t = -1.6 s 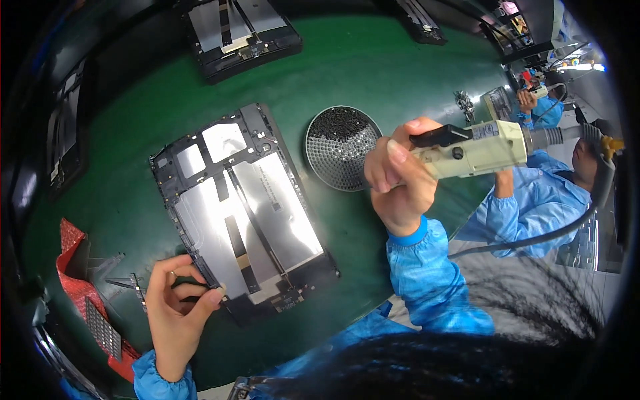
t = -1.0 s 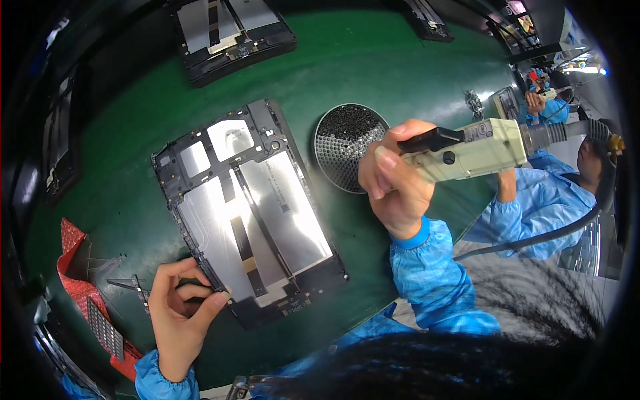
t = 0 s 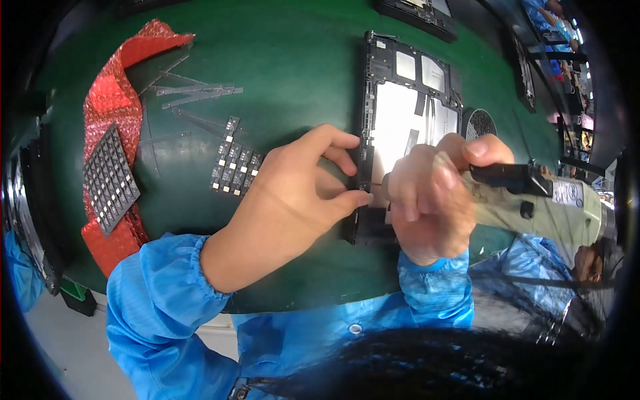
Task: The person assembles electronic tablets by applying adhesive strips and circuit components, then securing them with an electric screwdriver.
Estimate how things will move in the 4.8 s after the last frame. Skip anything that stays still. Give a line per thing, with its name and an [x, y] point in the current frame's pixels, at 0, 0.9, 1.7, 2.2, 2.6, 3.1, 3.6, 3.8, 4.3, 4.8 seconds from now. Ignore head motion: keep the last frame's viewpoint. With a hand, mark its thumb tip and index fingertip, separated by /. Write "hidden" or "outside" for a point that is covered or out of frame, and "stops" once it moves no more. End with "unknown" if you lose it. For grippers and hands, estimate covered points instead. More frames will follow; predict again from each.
cream electric screwdriver: [525, 205] [506, 200] [553, 197] [545, 182] [541, 173] [521, 235] [510, 228] [510, 229] [558, 197] [544, 181]
open black and silver tablet assembly: [412, 135] [406, 132] [404, 141] [398, 138] [393, 139] [410, 134] [403, 136] [406, 134] [405, 144] [396, 135]
left hand: [359, 203]/[354, 146] [354, 201]/[351, 148] [345, 201]/[340, 149] [342, 202]/[339, 148] [338, 203]/[331, 150] [353, 190]/[346, 146] [355, 188]/[353, 147] [357, 186]/[355, 145] [348, 189]/[338, 148] [340, 191]/[331, 144]
right hand: [434, 166]/[471, 138] [404, 156]/[442, 142] [524, 163]/[534, 157] [511, 151]/[522, 143] [499, 145]/[510, 142] [439, 205]/[475, 193] [423, 198]/[461, 179] [417, 198]/[456, 178] [530, 166]/[542, 158] [504, 147]/[516, 142]

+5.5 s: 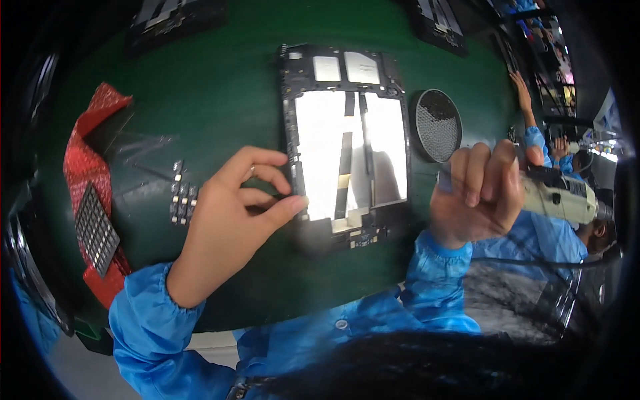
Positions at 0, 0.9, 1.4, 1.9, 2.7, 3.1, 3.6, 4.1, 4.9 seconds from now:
cream electric screwdriver: [552, 196] [432, 242] [430, 237] [425, 239] [551, 177] [542, 169] [535, 157] [517, 150] [538, 169]
open black and silver tablet assembly: [348, 148] [359, 132] [360, 133] [355, 125] [346, 123] outside outside stops
open black and silver tablet assembly: [175, 18] [175, 18] [175, 18] [175, 18] [175, 18] [175, 18] [97, 42] [73, 38] [345, 167]
left hand: [298, 207]/[281, 165] [300, 201]/[287, 161] [298, 201]/[287, 161] [294, 198]/[284, 159] [287, 209]/[268, 161] outside [81, 91]/[74, 66] [35, 110]/[45, 93] [212, 211]/[196, 164]
right hand: [514, 170]/[539, 141] [341, 211]/[372, 183] [339, 204]/[365, 177] [302, 206]/[338, 188] [522, 144]/[529, 130] [503, 142]/[516, 126] [501, 135]/[509, 121] [466, 131]/[480, 120] [502, 149]/[512, 126]

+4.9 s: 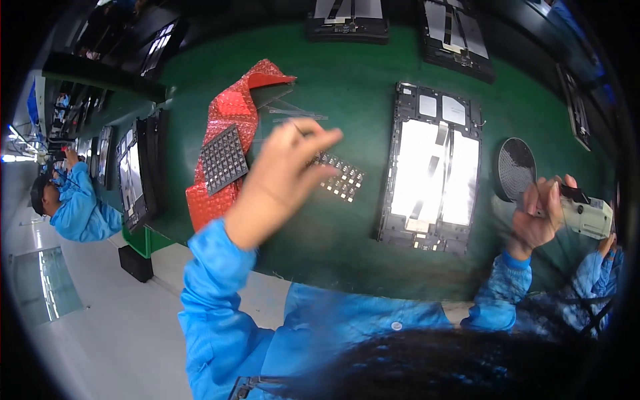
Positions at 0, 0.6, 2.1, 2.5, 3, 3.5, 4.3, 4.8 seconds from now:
cream electric screwdriver: [582, 213] [573, 221] [493, 186] [495, 185] [501, 186] [511, 197] [488, 182] [474, 176]
open black and silver tablet assembly: [432, 170] [432, 170] [428, 159] [430, 163] [432, 163] [430, 167] [427, 156] [426, 153]
tiny black circuit board: hidden [319, 144] [392, 200] [394, 203] [395, 205] [391, 207] [395, 203] [395, 201]
left hand: [333, 174]/[336, 136] [315, 141]/[307, 135] [389, 204]/[384, 185] [390, 208]/[389, 192] [388, 206]/[388, 194] [387, 213]/[391, 195] [393, 209]/[384, 183] [392, 208]/[383, 184]
right hand: [554, 190]/[565, 171] [545, 198]/[558, 174] [425, 165]/[441, 137] [439, 168]/[455, 140] [440, 170]/[461, 144] [451, 172]/[470, 141] [415, 164]/[435, 133] [405, 162]/[426, 135]

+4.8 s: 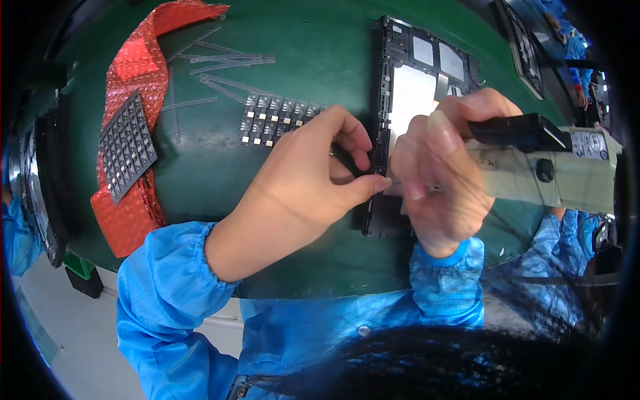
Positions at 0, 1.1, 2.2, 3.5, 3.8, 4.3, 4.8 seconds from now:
cream electric screwdriver: [542, 166] [599, 202] [562, 145] [514, 177] [505, 161] [584, 219] [574, 179]
open black and silver tablet assembly: [422, 110] [450, 135] [448, 116] [408, 108] [408, 103] [436, 122] outside
left hand: [378, 185]/[359, 150] [361, 182]/[345, 152] [340, 189]/[331, 154] [355, 162]/[346, 139] [342, 168]/[338, 137] [385, 219]/[354, 139] outside
right hand: [429, 126]/[465, 88] [561, 159]/[570, 139] [526, 112]/[533, 111] [404, 144]/[434, 119] [360, 145]/[387, 123] [557, 184]/[572, 170] [546, 142]/[549, 126]

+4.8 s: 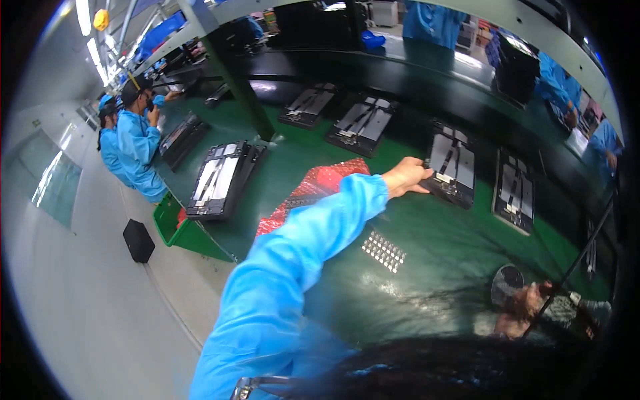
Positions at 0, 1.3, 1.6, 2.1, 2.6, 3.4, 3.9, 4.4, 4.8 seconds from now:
cream electric screwdriver: [562, 308] [574, 319] [570, 316] [567, 316] [564, 318] [566, 312] [554, 305] [551, 304] [557, 297]
open black and silver tablet assembly: [451, 165] [437, 159] stops
open black and silver tablet assembly: [363, 122] [463, 266] [461, 272] [461, 272] [461, 272] [456, 270] [468, 273] stops
tiny black circuit board: hidden hidden hidden [417, 258] [423, 271] [411, 279] [427, 285] [429, 288] [436, 287]
left hand: [434, 170]/[435, 172] [426, 297]/[423, 268] [395, 272]/[410, 246] [412, 256]/[416, 248] [421, 273]/[419, 265] [411, 279]/[411, 263] [424, 285]/[433, 250] [426, 286]/[436, 252] [434, 289]/[441, 257]
right hand: [537, 285]/[544, 274] [556, 305]/[561, 290] [553, 303]/[558, 287] [550, 300]/[554, 287] [551, 302]/[554, 287] [548, 296]/[554, 285] [533, 288]/[541, 280] [531, 288]/[537, 282] [538, 281]/[549, 261]

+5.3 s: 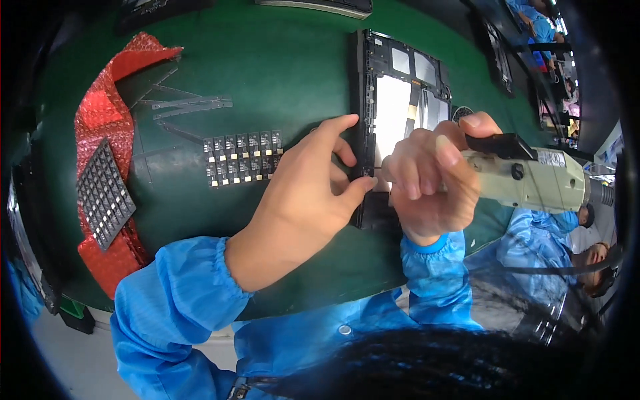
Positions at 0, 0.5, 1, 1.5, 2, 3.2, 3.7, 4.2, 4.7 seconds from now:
cream electric screwdriver: [520, 177] [520, 174] [517, 170] [515, 172] [505, 167] [537, 158] [539, 156] [518, 203] [507, 197]
left hand: [359, 185]/[355, 123] [363, 185]/[359, 122] [363, 185]/[356, 122] [363, 187]/[356, 124] [364, 184]/[355, 123] [341, 185]/[327, 122] [354, 187]/[340, 127] [357, 171]/[346, 122] [355, 171]/[347, 120]
right hand: [440, 140]/[463, 109] [440, 140]/[465, 109] [435, 140]/[458, 110] [435, 143]/[458, 113] [393, 145]/[421, 129] [505, 130]/[512, 122] [505, 127]/[513, 120] [434, 178]/[470, 147] [421, 173]/[456, 144]

